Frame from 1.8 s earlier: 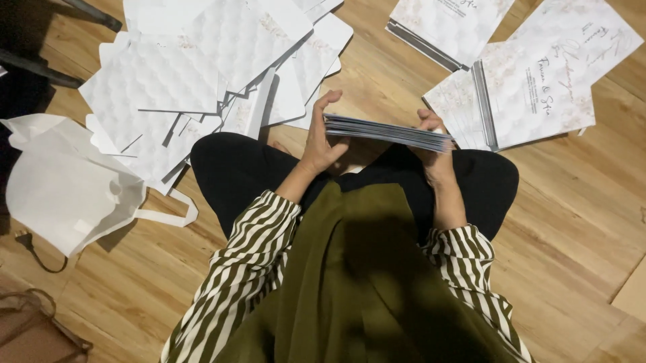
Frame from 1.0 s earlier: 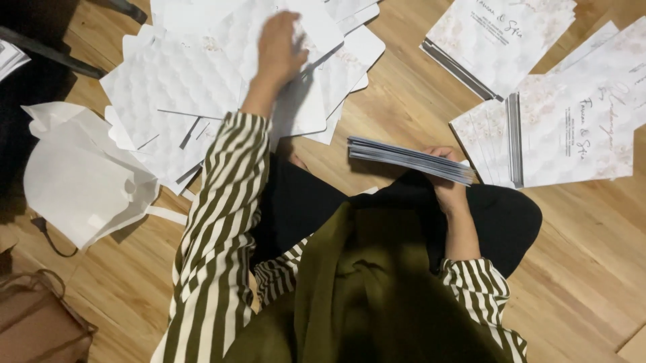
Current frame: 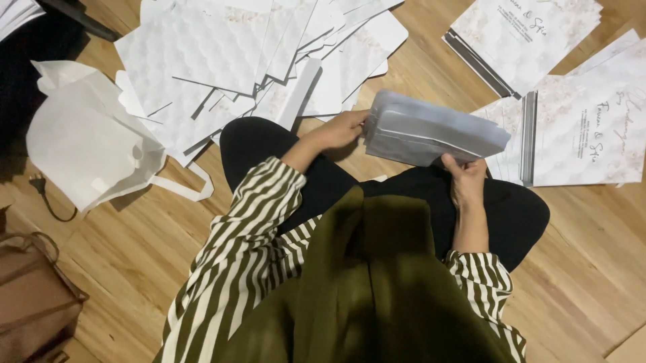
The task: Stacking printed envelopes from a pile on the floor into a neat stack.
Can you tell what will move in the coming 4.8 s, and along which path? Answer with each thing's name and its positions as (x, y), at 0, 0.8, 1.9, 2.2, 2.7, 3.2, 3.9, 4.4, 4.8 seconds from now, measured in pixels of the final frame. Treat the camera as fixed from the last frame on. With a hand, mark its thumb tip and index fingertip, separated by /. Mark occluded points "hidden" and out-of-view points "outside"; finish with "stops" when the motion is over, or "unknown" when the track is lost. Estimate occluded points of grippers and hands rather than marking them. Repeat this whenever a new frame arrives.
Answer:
stack of printed envelopes: (432, 136) (417, 140) (407, 154) (416, 149) (422, 144) (421, 153) (434, 144) (426, 134) (418, 119)
white printed envelope: (218, 52) (206, 32) hidden hidden hidden hidden hidden hidden hidden
white printed envelope: hidden hidden (250, 33) (278, 2) (435, 105) hidden hidden hidden hidden
left hand: (362, 124)/(378, 110) (178, 46)/(175, 30) (236, 48)/(197, 23) (244, 29)/(236, 3) (351, 132)/(365, 114) (367, 143)/(387, 128) (387, 139)/(396, 114) (393, 133)/(389, 105) (384, 131)/(372, 101)
right hand: (439, 155)/(454, 144) (433, 162)/(441, 146) (424, 170)/(431, 153) (430, 166)/(438, 151) (436, 165)/(464, 137) (439, 164)/(460, 141) (454, 152)/(466, 144) (442, 145)/(456, 134) (435, 150)/(447, 133)

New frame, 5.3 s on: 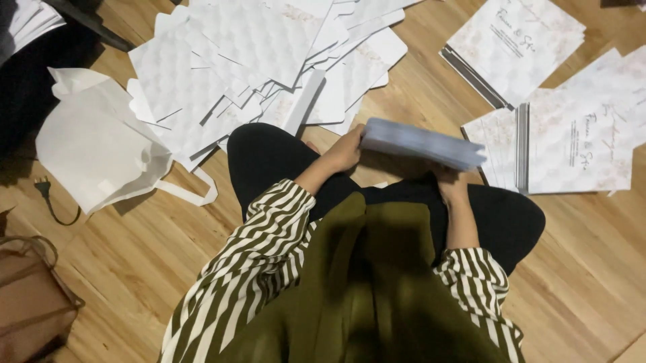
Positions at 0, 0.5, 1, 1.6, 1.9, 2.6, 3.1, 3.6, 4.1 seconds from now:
stack of printed envelopes: (421, 146) (418, 147) (420, 162) (416, 141) (411, 167) (405, 158) (437, 121) (435, 131) (436, 131)
white printed envelope: (262, 38) (280, 32) (396, 70) hidden hidden hidden hidden hidden hidden
white printed envelope: hidden hidden (266, 25) (266, 25) (277, 18) (311, 9) (445, 69) (438, 113) hidden
left hand: (361, 145)/(369, 129) (275, 47)/(238, 11) (344, 75)/(355, 53) (353, 117)/(370, 109) (264, 9)/outside outside (387, 106)/(391, 95) (370, 129)/(387, 103) (392, 142)/(388, 110)
right hand: (430, 159)/(438, 155) (426, 155)/(431, 153) (437, 153)/(440, 152) (439, 166)/(447, 153) (426, 164)/(427, 157) (425, 154)/(424, 149) (438, 150)/(477, 127) (443, 152)/(463, 142) (446, 154)/(456, 145)

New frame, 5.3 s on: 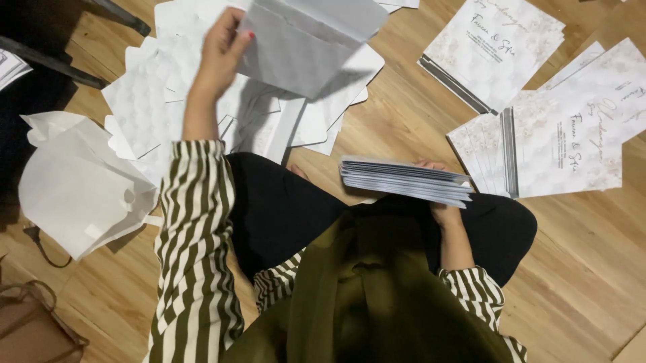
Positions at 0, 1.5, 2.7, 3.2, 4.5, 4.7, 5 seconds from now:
stack of printed envelopes: (405, 180) (409, 160) (407, 161) (416, 162) (405, 160) (403, 169) (403, 138)
white printed envelope: hidden (211, 84) (407, 123) hidden hidden hidden hidden
white printed envelope: hidden hidden (208, 71) (208, 71) (205, 57) (238, 12) hidden
left hand: (254, 38)/(256, 28) (358, 173)/(351, 141) (344, 124)/(347, 107) (368, 163)/(368, 143) (180, 33)/(159, 7) outside (340, 129)/(345, 104)
right hand: (425, 169)/(424, 171) (422, 178)/(433, 166) (424, 174)/(436, 162) (425, 174)/(441, 159) (412, 170)/(423, 155) (412, 169)/(425, 154) (416, 168)/(434, 150)

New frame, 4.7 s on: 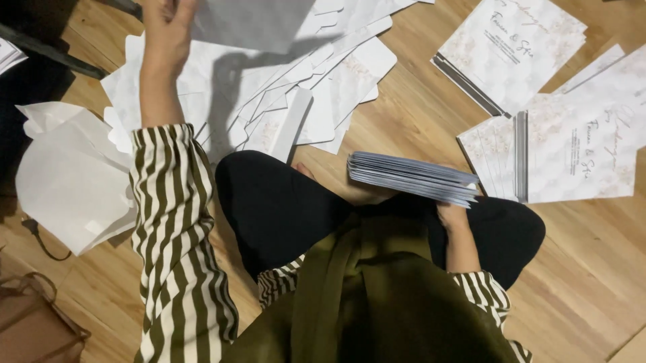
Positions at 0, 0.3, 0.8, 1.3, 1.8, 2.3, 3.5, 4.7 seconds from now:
stack of printed envelopes: (412, 178) (415, 150) (425, 175) (417, 179) (399, 191) (401, 186) (411, 157) (416, 151)
white printed envelope: hidden (232, 52) (232, 52) (232, 52) (253, 18) (285, 7) hidden hidden
left hand: outside (352, 142)/(357, 116) (374, 178)/(383, 155) (359, 171)/(369, 154) (254, 38)/outside outside (380, 163)/(376, 130) (376, 155)/(373, 130)
right hand: (422, 179)/(436, 164) (426, 179)/(445, 160) (432, 182)/(441, 176) (435, 170)/(440, 168) (421, 183)/(429, 176) (420, 176)/(422, 170) (425, 171)/(443, 156) (458, 181)/(470, 183)

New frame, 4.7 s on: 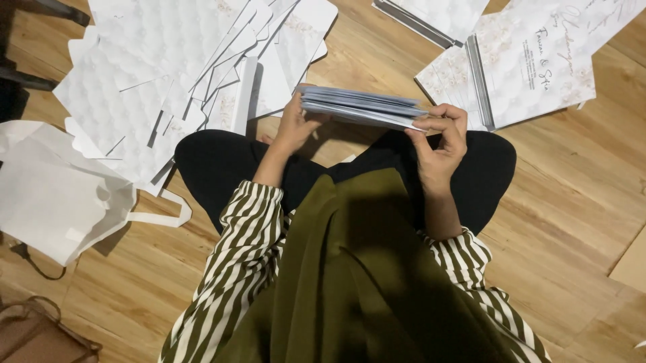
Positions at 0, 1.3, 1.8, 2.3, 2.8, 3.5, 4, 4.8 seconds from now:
stack of printed envelopes: (361, 107) (368, 101) (363, 122) (362, 125) (363, 115) (364, 121) (365, 121) (360, 107)
white printed envelope: (185, 35) (185, 35) (187, 20) outside hidden hidden hidden hidden
white printed envelope: hidden hidden hidden hidden (174, 35) (186, 12) outside hidden
left hand: (329, 121)/(319, 96) (313, 123)/(312, 101) (191, 31)/outside outside (318, 119)/(321, 105) (189, 33)/outside (202, 2)/outside (296, 127)/(309, 72)
right hand: (403, 126)/(415, 125) (383, 130)/(388, 116) (380, 118)/(380, 110) (378, 113)/(380, 106) (377, 114)/(395, 87) (376, 113)/(378, 102) (380, 112)/(381, 104) (379, 110)/(383, 98)

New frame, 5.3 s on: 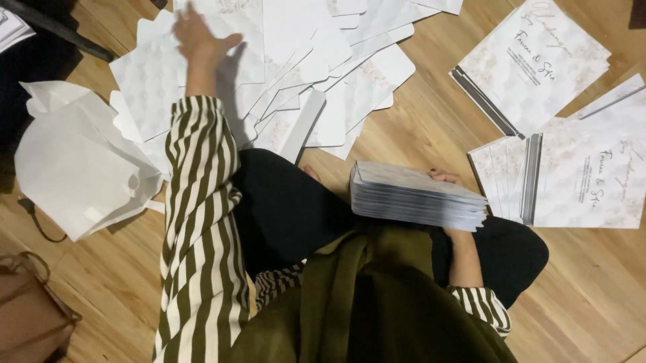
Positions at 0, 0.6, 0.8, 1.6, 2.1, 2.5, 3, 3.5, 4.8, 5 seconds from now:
stack of printed envelopes: (417, 197) (418, 190) (415, 188) (417, 188) (423, 174) (423, 170) (415, 166) (403, 165) (450, 177) (446, 179)
white printed envelope: (226, 45) (280, 39) (408, 160) hidden hidden hidden hidden hidden hidden hidden
left hand: (242, 43)/(197, 11) (268, 67)/(258, 49) (348, 158)/(360, 139) (372, 189)/(372, 169) (398, 203)/(378, 131) (397, 209)/(380, 130) (386, 200)/(369, 132) (376, 175)/(369, 157) (430, 172)/(429, 138) (418, 157)/(427, 147)
right hand: (435, 187)/(435, 182) (436, 188)/(440, 179) (436, 187)/(447, 175) (432, 194)/(443, 188) (430, 201)/(457, 179) (426, 207)/(462, 178) (415, 209)/(455, 176) (439, 194)/(455, 178) (443, 199)/(463, 170) (450, 201)/(461, 178)

